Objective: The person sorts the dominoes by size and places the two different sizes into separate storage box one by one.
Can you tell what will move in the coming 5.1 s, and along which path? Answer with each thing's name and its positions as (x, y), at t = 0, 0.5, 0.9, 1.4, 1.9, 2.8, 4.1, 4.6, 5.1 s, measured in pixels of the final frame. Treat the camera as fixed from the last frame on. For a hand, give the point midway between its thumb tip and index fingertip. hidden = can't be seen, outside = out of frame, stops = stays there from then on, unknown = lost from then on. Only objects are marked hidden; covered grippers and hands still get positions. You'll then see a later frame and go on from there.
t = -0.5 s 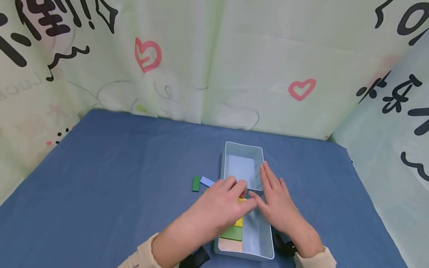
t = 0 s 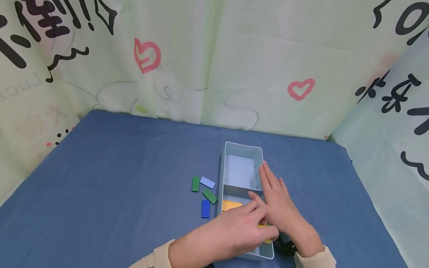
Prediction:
large yellow domino: (265, 235) (261, 240) (261, 243) (257, 241) (250, 248) (249, 243) stops
left hand: (270, 233) (268, 240) (269, 245) (268, 235) (261, 237) (246, 203) (208, 182) (215, 183) (215, 182)

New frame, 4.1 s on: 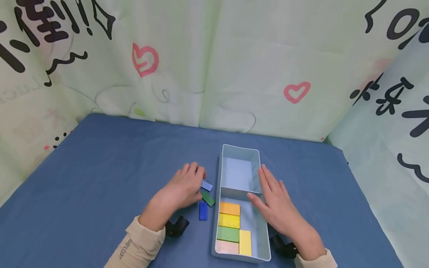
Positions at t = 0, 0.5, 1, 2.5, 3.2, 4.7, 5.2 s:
small light blue domino: (206, 186) (209, 187) (209, 187) (223, 174) (242, 181) hidden hidden
left hand: (206, 184) (212, 185) (212, 184) (228, 174) (248, 182) (244, 188) (243, 174)

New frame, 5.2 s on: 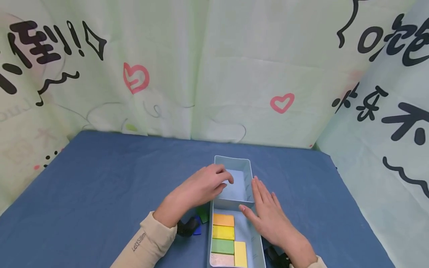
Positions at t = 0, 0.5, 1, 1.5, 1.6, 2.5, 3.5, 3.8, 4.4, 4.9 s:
small dark green domino: (203, 215) (203, 215) (203, 215) (203, 215) (202, 214) (195, 211) (203, 209) stops
small dark blue domino: (198, 229) (198, 229) (198, 229) (198, 229) (198, 229) (189, 222) (189, 222) hidden hidden hidden
left hand: (234, 183) (219, 181) (208, 185) (207, 200) (209, 206) (203, 215) (210, 210) (210, 211) (211, 207) (211, 206)

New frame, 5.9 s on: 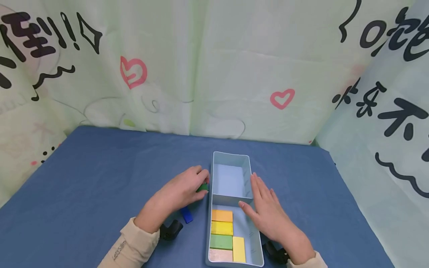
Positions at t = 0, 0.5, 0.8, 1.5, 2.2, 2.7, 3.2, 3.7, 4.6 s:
small dark green domino: (203, 188) (219, 179) (228, 179) (229, 186) (228, 190) (223, 191) (218, 192) stops
left hand: (212, 187) (228, 179) (236, 179) (235, 186) (232, 190) (232, 187) (229, 175) (215, 173) (191, 182)

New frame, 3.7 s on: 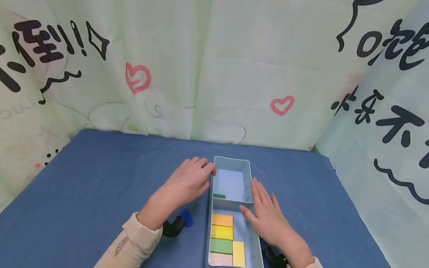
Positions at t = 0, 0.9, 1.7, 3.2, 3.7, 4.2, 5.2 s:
small dark green domino: hidden hidden (183, 196) (186, 198) (185, 196) (192, 190) (211, 183)
left hand: (216, 176) (192, 185) (189, 196) (194, 198) (195, 197) (201, 190) (218, 181)

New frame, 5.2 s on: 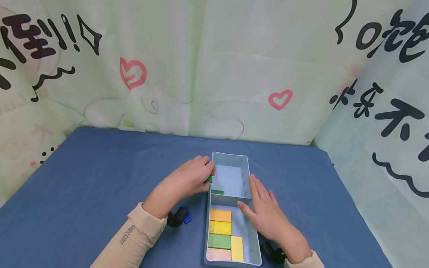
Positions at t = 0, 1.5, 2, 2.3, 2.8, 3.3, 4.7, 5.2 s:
small dark green domino: (209, 179) (223, 186) (222, 189) (222, 189) (221, 189) hidden (217, 186) (217, 186)
left hand: (216, 177) (230, 183) (227, 186) (227, 184) (227, 184) (230, 179) (191, 177) (192, 191)

